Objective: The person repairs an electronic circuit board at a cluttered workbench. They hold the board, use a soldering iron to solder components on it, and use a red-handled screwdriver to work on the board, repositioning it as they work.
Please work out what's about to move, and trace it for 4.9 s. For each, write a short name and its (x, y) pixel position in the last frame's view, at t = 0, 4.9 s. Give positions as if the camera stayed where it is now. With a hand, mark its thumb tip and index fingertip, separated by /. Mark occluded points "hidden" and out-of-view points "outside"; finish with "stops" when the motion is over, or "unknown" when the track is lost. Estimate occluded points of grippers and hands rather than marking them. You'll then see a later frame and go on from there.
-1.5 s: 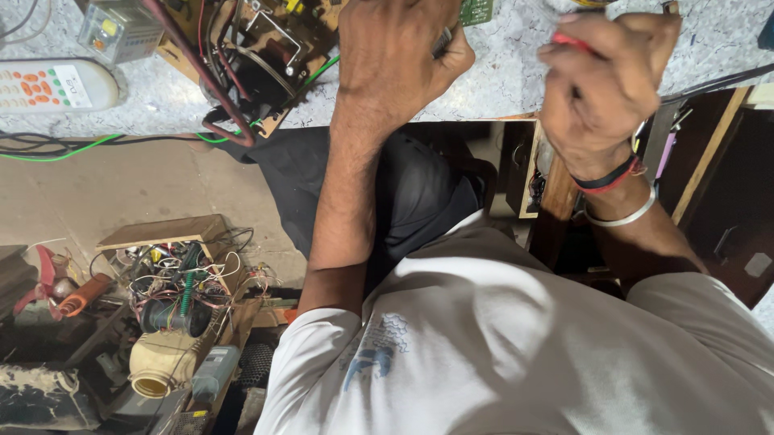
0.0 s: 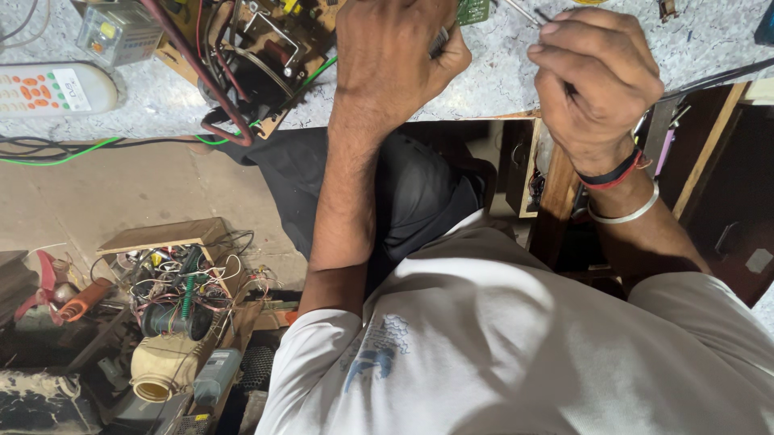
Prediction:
left hand: (450, 28)/(443, 16) (454, 34)/(440, 54)
right hand: (539, 45)/(532, 56) (610, 108)/(636, 82)

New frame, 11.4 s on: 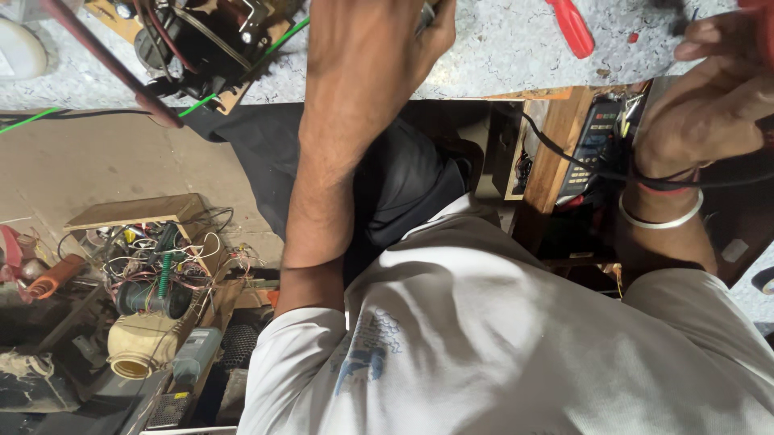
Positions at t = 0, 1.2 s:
red and black soldering iron: (762, 30) (645, 60)
small coil of solder wire: (424, 17) (451, 113)
left hand: (443, 7)/outside (498, 110)/(497, 101)
right hand: (741, 92)/(737, 22) (557, 87)/(597, 93)

